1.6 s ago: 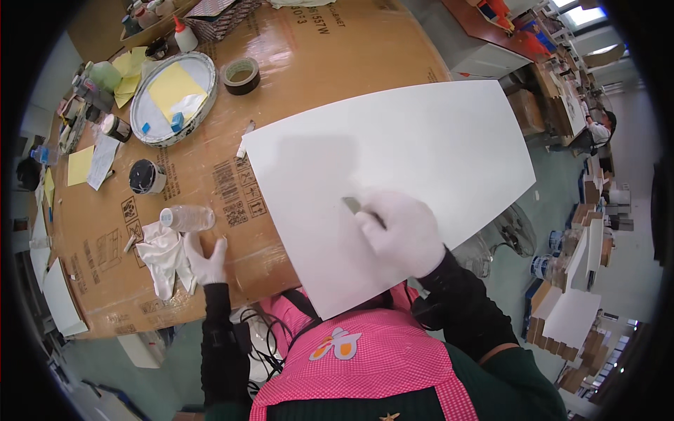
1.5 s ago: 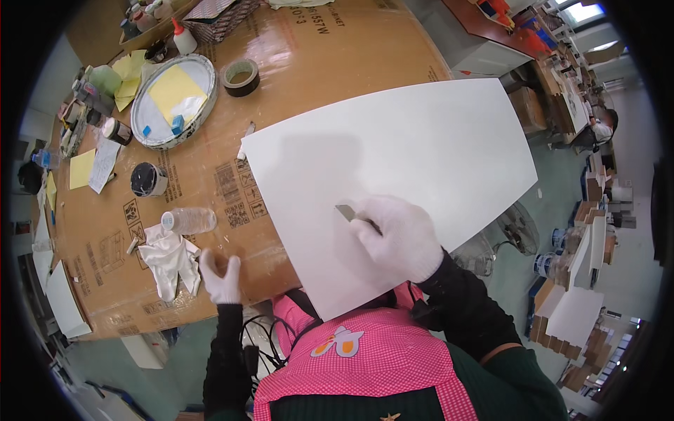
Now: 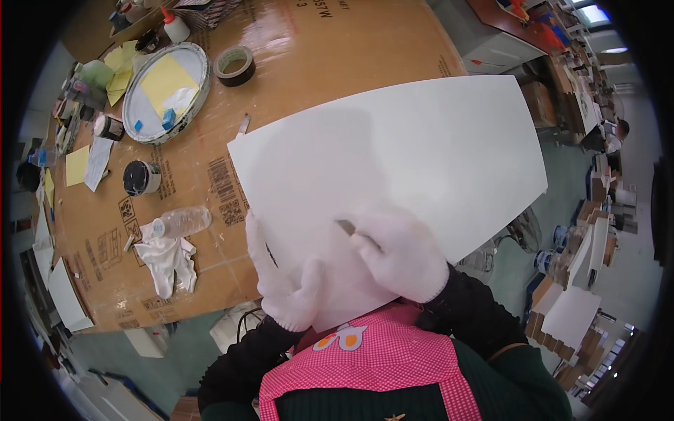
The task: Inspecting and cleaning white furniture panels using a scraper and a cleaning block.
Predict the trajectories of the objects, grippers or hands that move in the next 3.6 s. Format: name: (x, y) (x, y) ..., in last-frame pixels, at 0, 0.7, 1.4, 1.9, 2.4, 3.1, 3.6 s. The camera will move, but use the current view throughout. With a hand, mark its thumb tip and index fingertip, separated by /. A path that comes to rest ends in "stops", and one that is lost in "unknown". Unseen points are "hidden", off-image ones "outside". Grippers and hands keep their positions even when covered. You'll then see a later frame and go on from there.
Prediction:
black-handled scraper blade: (358, 233) (406, 195) (360, 241) (441, 226) (493, 200) (470, 199) (493, 208)
left hand: (308, 263)/(251, 217) (300, 265)/(246, 219) (233, 258)/(229, 220) (311, 179)/(299, 124) (336, 214)/(343, 164) (330, 253)/(351, 216) (376, 177)/(376, 112)
right hand: (369, 231)/(370, 228) (405, 215)/(394, 204) (379, 232)/(367, 219) (448, 224)/(438, 215) (500, 186)/(489, 189) (475, 189)/(467, 191) (496, 200)/(490, 202)

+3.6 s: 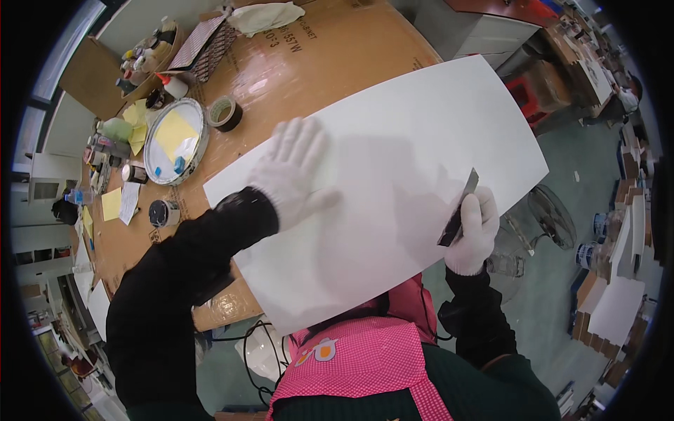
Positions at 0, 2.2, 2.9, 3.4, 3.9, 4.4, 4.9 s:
black-handled scraper blade: (460, 207) (512, 65) hidden hidden hidden hidden hidden
left hand: (333, 193)/(322, 134) (291, 174)/(268, 131) (281, 180)/(262, 135) (282, 181)/(263, 136) (289, 173)/(262, 133) (272, 251)/(241, 228) (278, 251)/(254, 226)
right hand: (465, 198)/(459, 201) (509, 54)/(503, 56) (488, 63)/(488, 61) (455, 77)/(458, 70) (442, 74)/(450, 78) (392, 91)/(396, 86) (337, 108)/(338, 98)

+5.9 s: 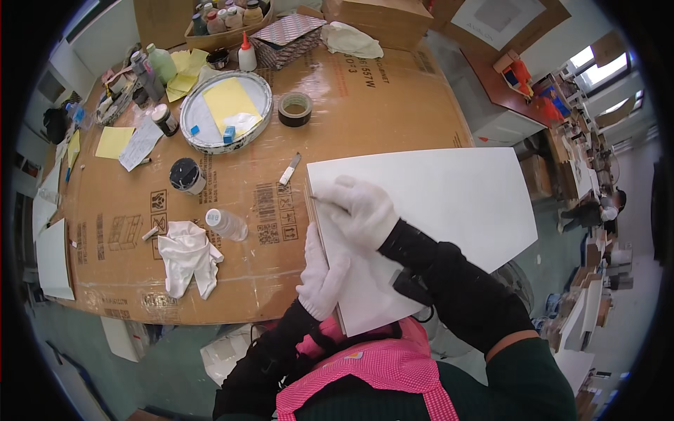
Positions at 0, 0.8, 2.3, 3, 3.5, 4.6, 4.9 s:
black-handled scraper blade: (322, 201) hidden (517, 242) hidden hidden (530, 243) (528, 244)
left hand: (345, 258)/(314, 227) (268, 237)/(310, 221) (369, 288)/(376, 238) (362, 277)/(361, 229) (373, 278)/(377, 225) (380, 282)/(370, 232) (380, 282)/(371, 232)
right hand: (344, 189)/(338, 177) (329, 248)/(326, 241) (527, 227)/(524, 229) (535, 245)/(537, 240) (530, 243)/(530, 239) stops

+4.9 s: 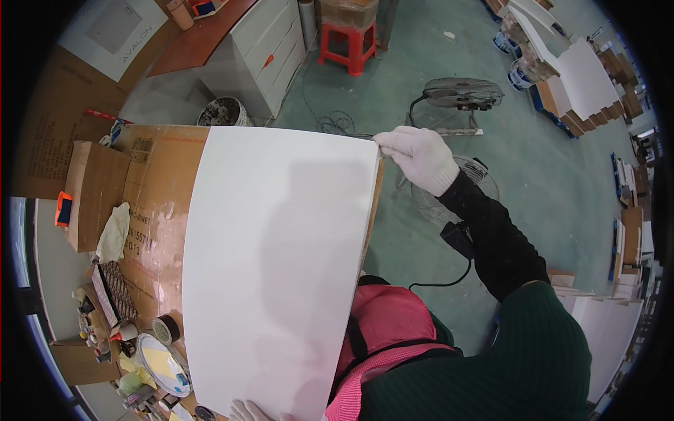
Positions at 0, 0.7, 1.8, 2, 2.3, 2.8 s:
black-handled scraper blade: (381, 151) (377, 151) (377, 151) (387, 132) (362, 261) (359, 183)
right hand: (388, 147)/(379, 140) (390, 151)/(377, 143) (394, 155)/(375, 144) (395, 130)/(386, 123) (353, 241)/(332, 237) (349, 181)/(322, 169)

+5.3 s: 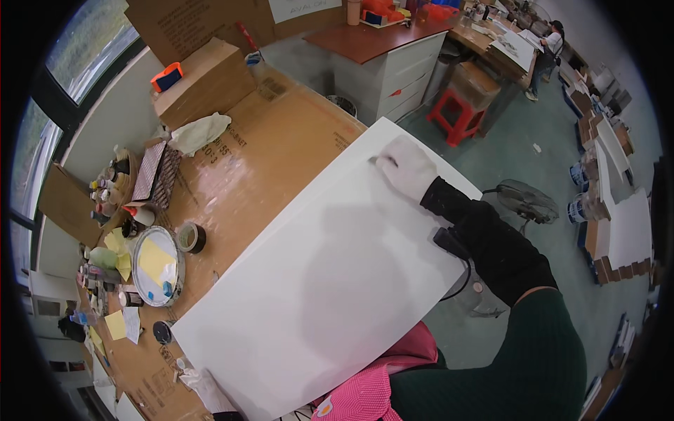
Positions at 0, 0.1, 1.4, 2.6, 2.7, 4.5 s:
black-handled scraper blade: (384, 160) (401, 140) hidden hidden hidden hidden
white furniture panel: (332, 279) (330, 283) (338, 286) (342, 293) (337, 297) (336, 298)
left hand: (198, 372)/(201, 366) (195, 373)/(200, 367) (197, 386)/(203, 370) (240, 382)/(235, 371) (238, 384)/(234, 372) (241, 381)/(240, 370)
right hand: (385, 158)/(388, 159) (396, 142)/(400, 152) (503, 191)/(499, 197) (223, 323)/(221, 319) (224, 320)/(220, 312) (207, 326)/(210, 324)

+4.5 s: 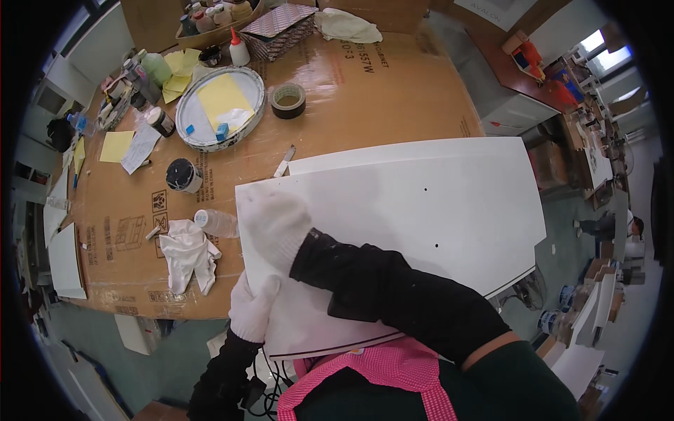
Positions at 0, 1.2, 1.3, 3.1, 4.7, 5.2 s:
black-handled scraper blade: hidden hidden hidden (448, 257) (511, 197) (463, 191)
white furniture panel: (398, 244) (406, 245) (400, 243) (387, 233) (379, 239) (376, 239)
left hand: (277, 278)/(274, 264) (286, 278)/(279, 268) (278, 278)/(276, 265) (249, 285)/(252, 272) (243, 275)/(248, 270) (252, 282)/(250, 276)
right hand: (278, 192)/(284, 192) (258, 205)/(254, 196) (300, 193)/(296, 180) (465, 238)/(454, 232) (492, 186)/(490, 177) (467, 166)/(447, 158)

